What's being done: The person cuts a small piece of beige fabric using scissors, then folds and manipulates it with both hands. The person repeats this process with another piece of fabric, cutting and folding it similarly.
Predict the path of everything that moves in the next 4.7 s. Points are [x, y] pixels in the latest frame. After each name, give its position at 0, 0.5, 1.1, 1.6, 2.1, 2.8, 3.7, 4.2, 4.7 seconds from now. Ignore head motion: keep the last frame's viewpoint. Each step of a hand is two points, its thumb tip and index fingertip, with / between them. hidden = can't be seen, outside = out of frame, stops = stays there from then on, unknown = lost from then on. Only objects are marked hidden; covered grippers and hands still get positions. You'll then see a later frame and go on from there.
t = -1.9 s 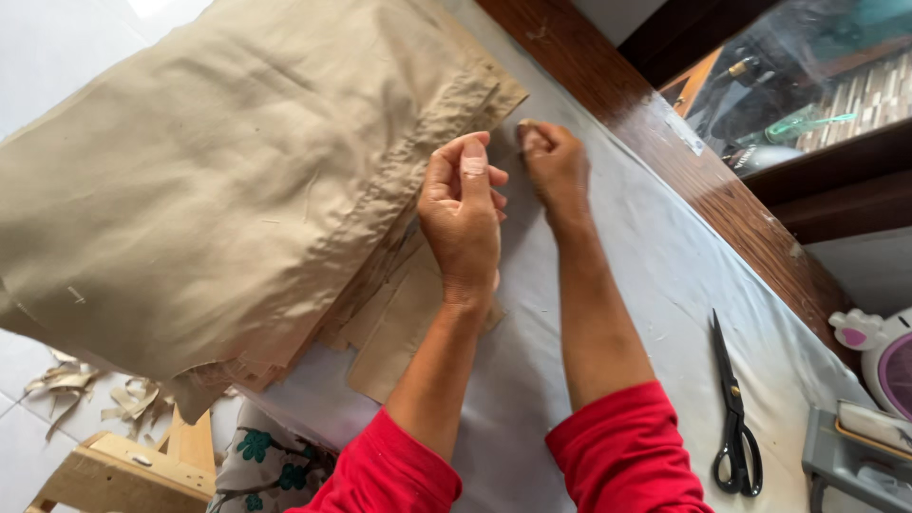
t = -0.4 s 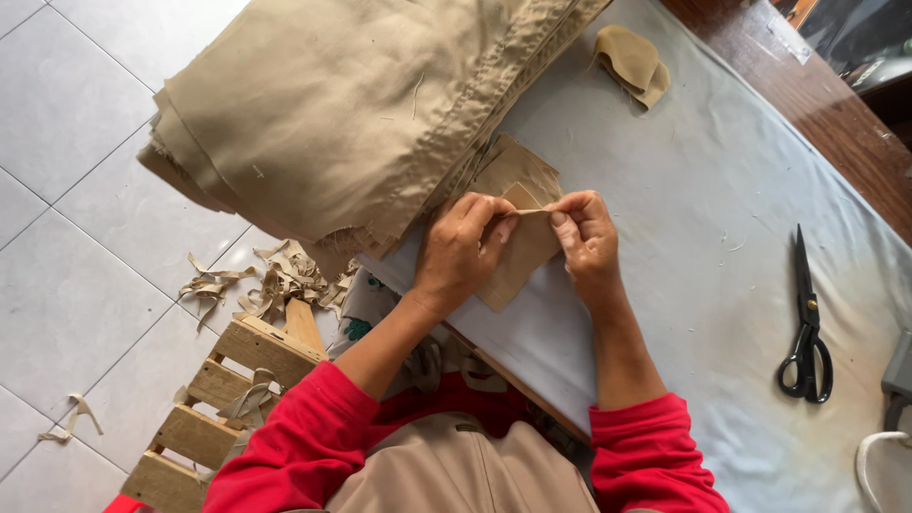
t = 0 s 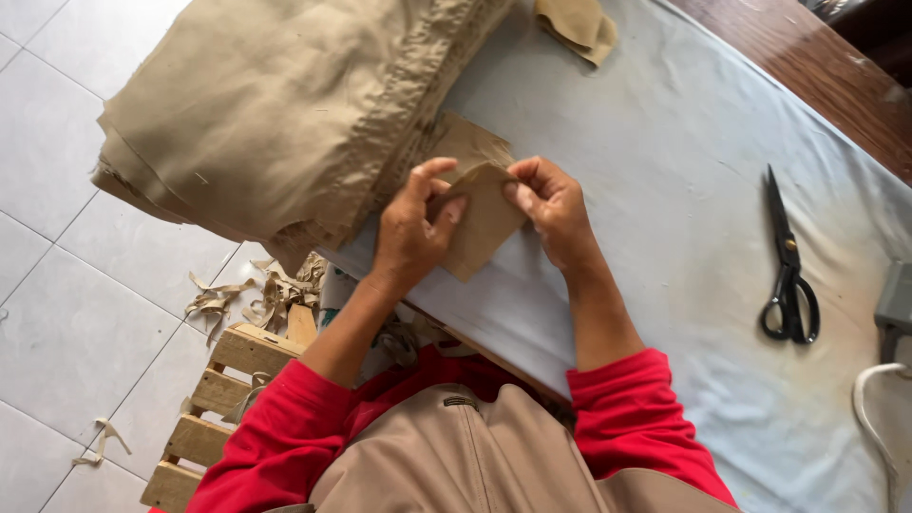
black tailor scissors: [788, 261] [788, 261] [782, 250] [755, 273] [621, 311] [685, 122] [633, 143] [629, 146] [621, 148]
small stitched beige fabric piece: [480, 218] [596, 217] [595, 204] [572, 198] [575, 173] outside outside outside outside
left hand: [463, 202]/[452, 165] [593, 255]/[582, 207] [585, 202]/[587, 189] [601, 223]/[584, 197] [614, 187]/[593, 162] outside [650, 17]/outside [639, 19]/outside [629, 11]/outside
right hand: [507, 185]/[507, 176] [620, 227]/[625, 218] [778, 303]/[800, 292] [763, 320]/[736, 297] [632, 394]/[585, 352] [689, 192]/[637, 168] [637, 189]/[605, 200] [617, 187]/[607, 208] [604, 188]/[607, 213]

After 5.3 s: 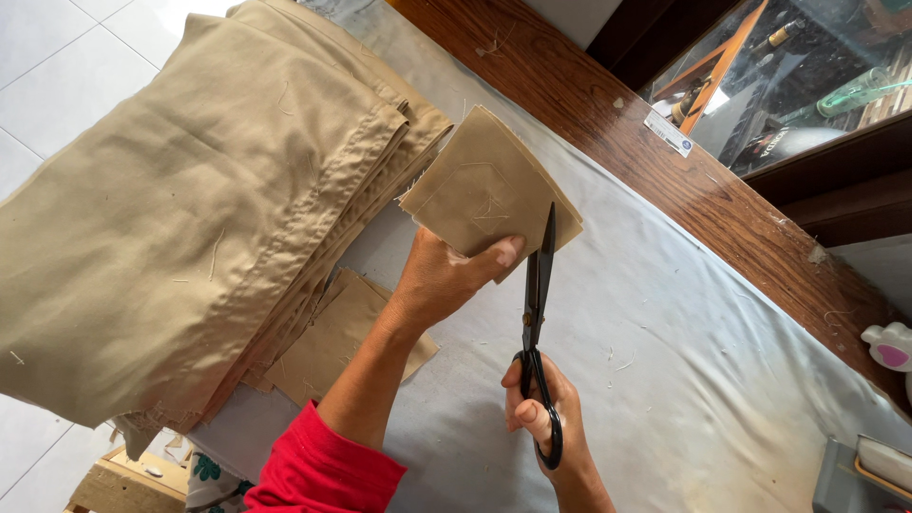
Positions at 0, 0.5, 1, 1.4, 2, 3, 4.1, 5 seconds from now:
small stitched beige fabric piece: [490, 190] [489, 191] [465, 179] [494, 210] [486, 207] [511, 236] [479, 259] [462, 256]
left hand: [515, 242]/[501, 246] [509, 246]/[493, 255] [482, 203]/[489, 190] [503, 237]/[502, 236] [495, 234]/[490, 243] [521, 244]/[526, 247] [491, 252]/[478, 265] [471, 229]/[470, 241]
right hand: [520, 406]/[507, 387] [513, 388]/[510, 397] [499, 390]/[507, 407] [514, 405]/[507, 391] [505, 390]/[511, 406] [516, 392]/[514, 395] [522, 403]/[520, 395] [521, 395]/[534, 409]

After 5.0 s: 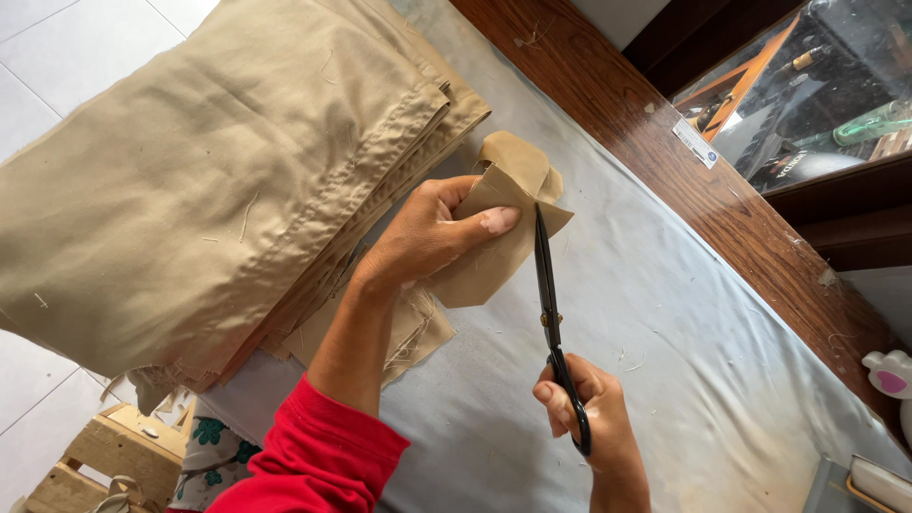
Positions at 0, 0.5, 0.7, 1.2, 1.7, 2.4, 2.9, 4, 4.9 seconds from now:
small stitched beige fabric piece: [499, 239] [483, 279] [481, 280] [475, 280] [468, 289] [483, 199] [460, 148] [470, 157] [468, 157]
left hand: [513, 213]/[507, 226] [503, 266]/[482, 273] [505, 266]/[479, 275] [505, 263]/[465, 264] [498, 274]/[466, 277] [462, 143]/[478, 162] [480, 158]/[473, 145] [490, 180]/[500, 179] [489, 196]/[491, 175]
right hand: [535, 385]/[545, 400] [546, 410]/[549, 390] [546, 404]/[552, 397] [546, 397]/[558, 411] [543, 398]/[557, 411] [566, 404]/[556, 387] [548, 395]/[546, 393] [541, 390]/[550, 404] [541, 390]/[548, 389]

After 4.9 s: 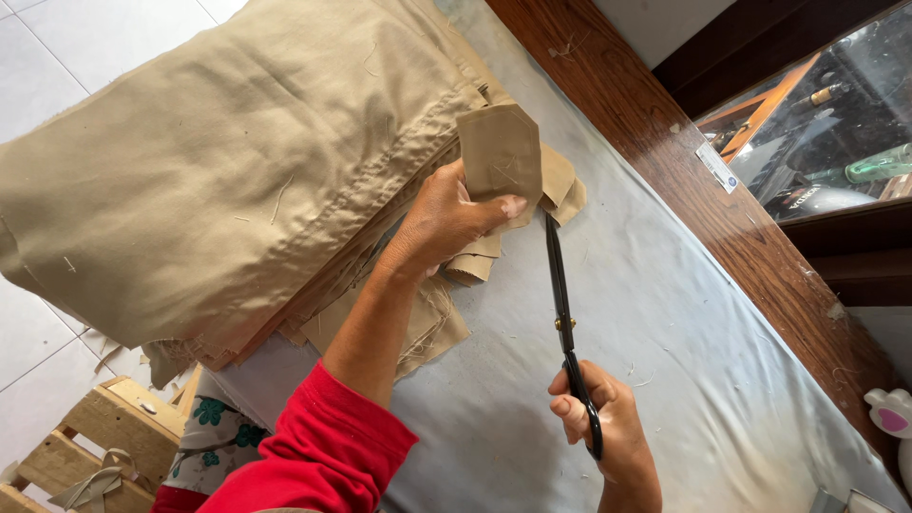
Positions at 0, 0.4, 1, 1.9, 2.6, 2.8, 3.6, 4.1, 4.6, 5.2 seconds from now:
small stitched beige fabric piece: [502, 161] [518, 179] [586, 207] [530, 150] [534, 164] [544, 161] [526, 154] [528, 156] [526, 157] [515, 160]
left hand: [519, 202]/[521, 181] [512, 224]/[524, 225] [557, 235]/[562, 201] [534, 203]/[537, 186] [539, 199]/[534, 178] [531, 190]/[532, 180] [529, 168]/[540, 151] [531, 170]/[538, 153] [530, 170]/[538, 159] [527, 178]/[534, 158]
right hand: [551, 398]/[556, 398] [540, 394]/[547, 403] [554, 392]/[543, 401] [543, 389]/[545, 404] stops

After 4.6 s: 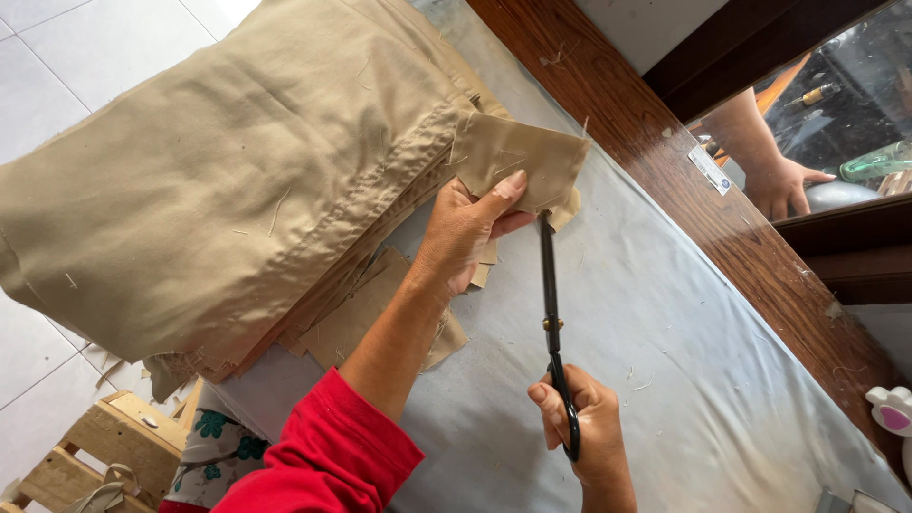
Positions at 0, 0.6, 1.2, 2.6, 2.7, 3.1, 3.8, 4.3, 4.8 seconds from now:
black tailor scissors: [553, 332] [554, 332] [555, 333] [705, 452] stops
small stitched beige fabric piece: [517, 165] [506, 169] [506, 169] [577, 274] [568, 268] [577, 271] [589, 239] [583, 243] [584, 254]
left hand: [521, 178]/[529, 167] [518, 186]/[525, 166] [517, 186]/[523, 167] [564, 286]/[589, 256] [554, 283]/[583, 252] [565, 286]/[594, 248] [574, 240]/[594, 238] [596, 234]/[591, 231] [617, 251]/[603, 251]
right hand: [531, 386]/[543, 407] [535, 391]/[547, 406] [535, 393]/[548, 408] [604, 280]/[597, 261] [602, 281]/[597, 259] [601, 278]/[605, 271] [603, 258]/[611, 259] [619, 252]/[631, 238] [617, 248]/[628, 241]

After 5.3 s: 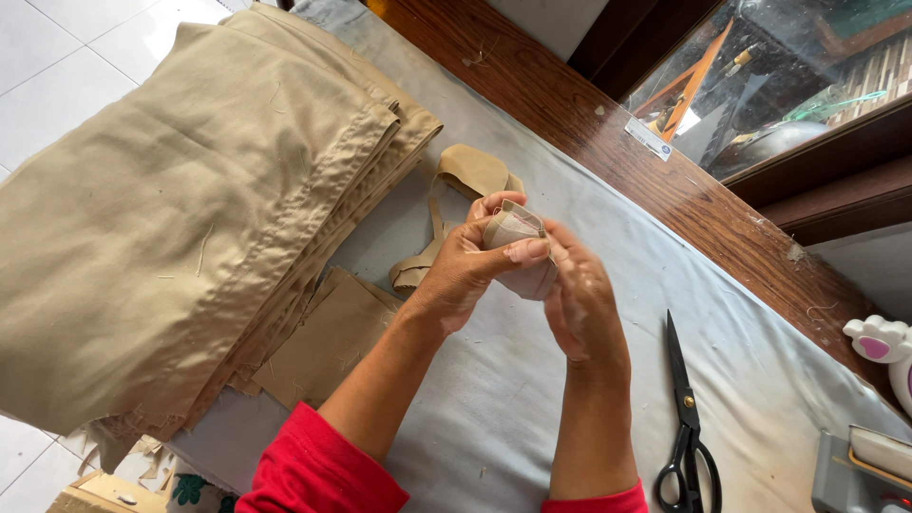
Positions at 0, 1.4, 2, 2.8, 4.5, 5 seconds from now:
small stitched beige fabric piece: [522, 251] [515, 277] [511, 259] [495, 224] [575, 203] [592, 189]
left hand: [546, 250]/[534, 246] [532, 292]/[534, 273] [513, 244]/[502, 239] [494, 223]/[506, 228] unknown
right hand: [544, 233]/[517, 214] [526, 244]/[509, 229] [552, 236]/[554, 240] [484, 266]/[496, 263] [601, 226]/[613, 235] [617, 213]/[624, 226]

